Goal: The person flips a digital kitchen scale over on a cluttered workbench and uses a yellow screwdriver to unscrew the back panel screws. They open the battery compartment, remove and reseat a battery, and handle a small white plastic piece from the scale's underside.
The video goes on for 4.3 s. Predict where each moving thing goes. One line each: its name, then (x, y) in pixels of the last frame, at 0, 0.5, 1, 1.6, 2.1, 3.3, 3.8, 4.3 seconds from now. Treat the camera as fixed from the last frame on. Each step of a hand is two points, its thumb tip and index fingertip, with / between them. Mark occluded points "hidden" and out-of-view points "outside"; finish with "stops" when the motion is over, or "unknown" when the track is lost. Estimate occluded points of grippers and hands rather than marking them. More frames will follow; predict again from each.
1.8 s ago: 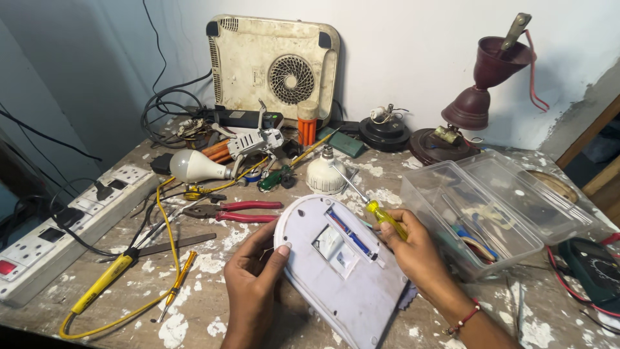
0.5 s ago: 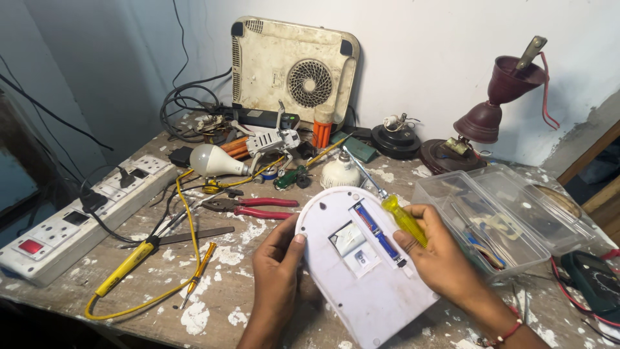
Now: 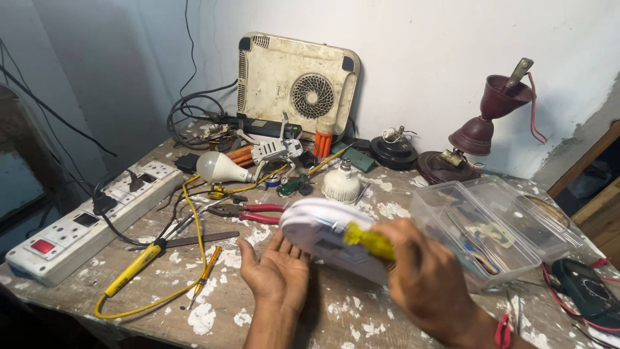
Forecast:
white digital kitchen scale: (337, 238) (317, 255) (333, 236) (336, 267) (319, 277) (328, 276) (331, 270) (331, 270)
large yellow-handled screwdriver: (358, 237) (337, 285) (362, 225) (356, 211) (337, 224) (390, 221) (408, 262) (397, 257)
left hand: (237, 240)/(289, 224) (229, 248)/(290, 223) (228, 239)/(282, 219) (270, 234)/(274, 230) (262, 235)/(258, 233) (276, 233)/(265, 229) (385, 248)/(386, 238) (430, 284)/(427, 264)
right hand: (387, 258)/(383, 225) (366, 271)/(363, 262) (389, 239)/(383, 210) (356, 225)/(360, 220) (338, 237)/(340, 234) (395, 229)/(404, 221) (416, 275)/(427, 256) (531, 311)/(530, 300)

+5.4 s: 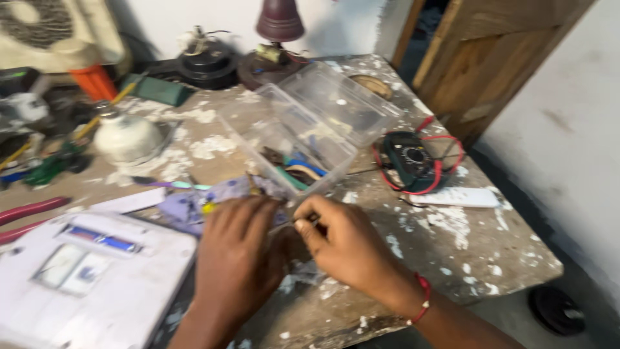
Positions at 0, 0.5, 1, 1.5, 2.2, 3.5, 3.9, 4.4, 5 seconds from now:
white digital kitchen scale: (92, 281) (92, 281) (92, 281) (132, 276) (111, 269) (50, 271) (89, 279) (105, 285) (87, 288)
tiny metal screw: hidden (186, 235) (84, 236) hidden hidden hidden hidden hidden hidden
left hand: (276, 242)/(271, 204) (166, 254)/(153, 248) (44, 256)/(24, 252) (18, 220)/(11, 229) outside outside outside outside outside
right hand: (301, 224)/(302, 213) (197, 235)/(194, 233) (99, 225)/(102, 224) (165, 213)/(160, 203) (154, 215)/(148, 199) (139, 212)/(130, 205) (117, 219)/(110, 212) (78, 302)/(68, 285) outside

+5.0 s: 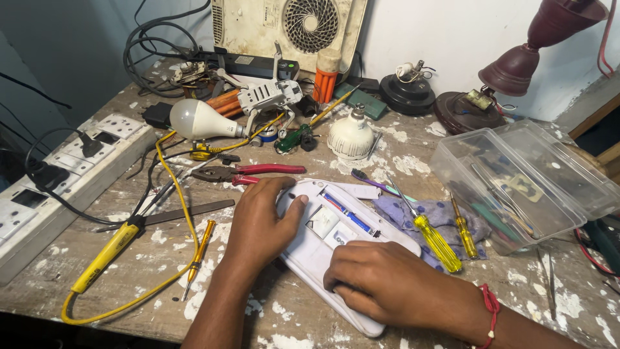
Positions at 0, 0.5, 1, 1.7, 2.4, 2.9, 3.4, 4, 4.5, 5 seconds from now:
white digital kitchen scale: (334, 247) (330, 251) (333, 248) (341, 244) (342, 243) (343, 243) (352, 250) (341, 253) (355, 251) (359, 249)
large yellow-handled screwdriver: (428, 231) (428, 231) (428, 231) (428, 231) (428, 231) (428, 231) (426, 224) (422, 183) (393, 200) (395, 216)
left hand: (300, 200)/(291, 182) (300, 201)/(290, 184) (295, 199)/(289, 188) (285, 219)/(271, 217) (290, 218)/(273, 222) (289, 219)/(272, 221) (290, 216)/(275, 210) (290, 219)/(273, 215) (294, 216)/(277, 213) (294, 212)/(278, 211)
right hand: (341, 296)/(337, 286) (339, 291)/(340, 278) (342, 272)/(337, 259) (352, 279)/(346, 270) (344, 289)/(343, 278) (358, 292)/(352, 278) (432, 231)/(445, 213) (452, 194)/(470, 179) (445, 193)/(438, 135) (428, 203)/(423, 138)

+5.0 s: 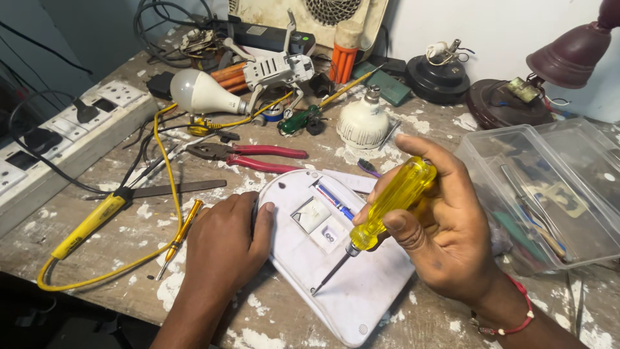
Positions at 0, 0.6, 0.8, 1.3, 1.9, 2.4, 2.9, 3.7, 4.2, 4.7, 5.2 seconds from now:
white digital kitchen scale: (334, 252) (328, 255) (326, 254) (321, 254) (321, 252) (314, 252) (304, 251) (302, 249) (300, 250) (310, 251) (312, 251)
large yellow-handled screwdriver: (376, 223) (362, 241) (348, 241) (323, 246) (335, 237) (332, 264) (312, 288) (319, 275) (320, 264) (335, 284) (318, 276)
tiny metal screw: (313, 291) (311, 291) (309, 292) (304, 292) (301, 291) (297, 292) (283, 292) (283, 293) (282, 296) (290, 298) (289, 296)
left hand: (268, 206)/(255, 202) (263, 208)/(253, 205) (260, 209)/(249, 206) (259, 210)/(246, 205) (257, 207)/(243, 206) (252, 206)/(240, 205) (256, 220)/(237, 189) (254, 222)/(237, 199) (253, 224)/(238, 198) (262, 225)/(247, 199) (265, 221)/(247, 197)
right hand: (391, 220)/(404, 141) (366, 247)/(385, 168) (378, 244)/(367, 171) (336, 256)/(319, 175) (319, 256)/(314, 189) (318, 300)/(318, 221) (320, 331)/(313, 264) (287, 303)/(294, 247) (295, 295)/(297, 231) (342, 319)/(320, 258) (326, 311)/(304, 252)

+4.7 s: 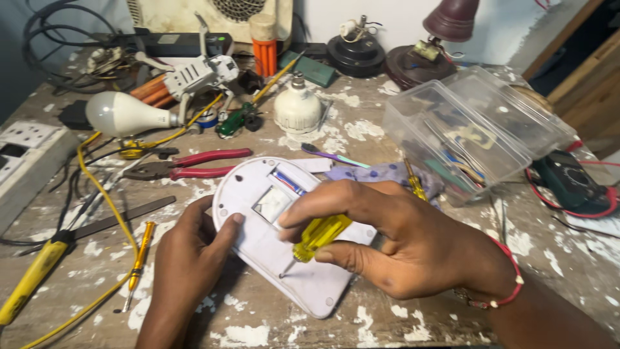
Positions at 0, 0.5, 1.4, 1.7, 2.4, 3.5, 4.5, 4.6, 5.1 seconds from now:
large yellow-handled screwdriver: (312, 240) (290, 234) (263, 264) (270, 279) (295, 231) (310, 251) (275, 236) (275, 227) (282, 252)
tiny metal screw: (281, 276) (258, 266) (236, 288) (229, 296) (249, 291) (264, 290) (245, 280) (244, 281) (250, 283)
left hand: (238, 221)/(218, 202) (240, 216)/(217, 200) (231, 222)/(211, 202) (230, 221)/(208, 204) stops
right hand: (323, 262)/(294, 219) (308, 257)/(278, 213) (253, 294)/(246, 249) (315, 289)/(247, 274) (283, 238)/(323, 193) (320, 276)/(301, 249) (245, 244)/(266, 220) (249, 239)/(262, 207) (285, 303)/(274, 246)

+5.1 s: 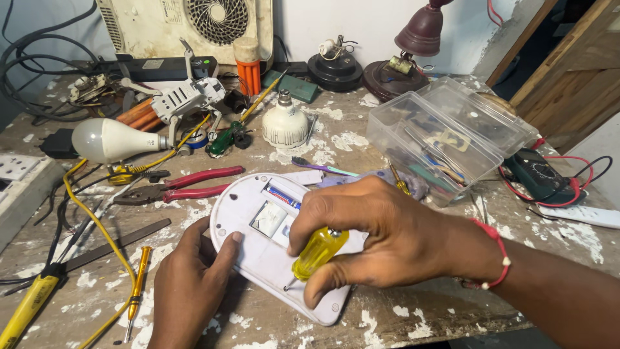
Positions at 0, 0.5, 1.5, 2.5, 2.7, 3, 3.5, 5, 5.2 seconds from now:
large yellow-handled screwdriver: (312, 257) (303, 261) (306, 248) (323, 241) (326, 245) (333, 240) (316, 245) (314, 252) (334, 253)
tiny metal screw: (286, 289) (287, 288) (290, 286) (300, 290) (302, 288) (296, 285) (285, 290) (274, 293) (274, 294)
right hand: (320, 304)/(304, 253) (316, 275)/(275, 237) (310, 264)/(293, 209) (331, 245)/(318, 197) (335, 260)/(332, 205) (333, 257)/(345, 193) (349, 253)/(332, 211) (344, 259)/(347, 228) (352, 248)/(379, 222)

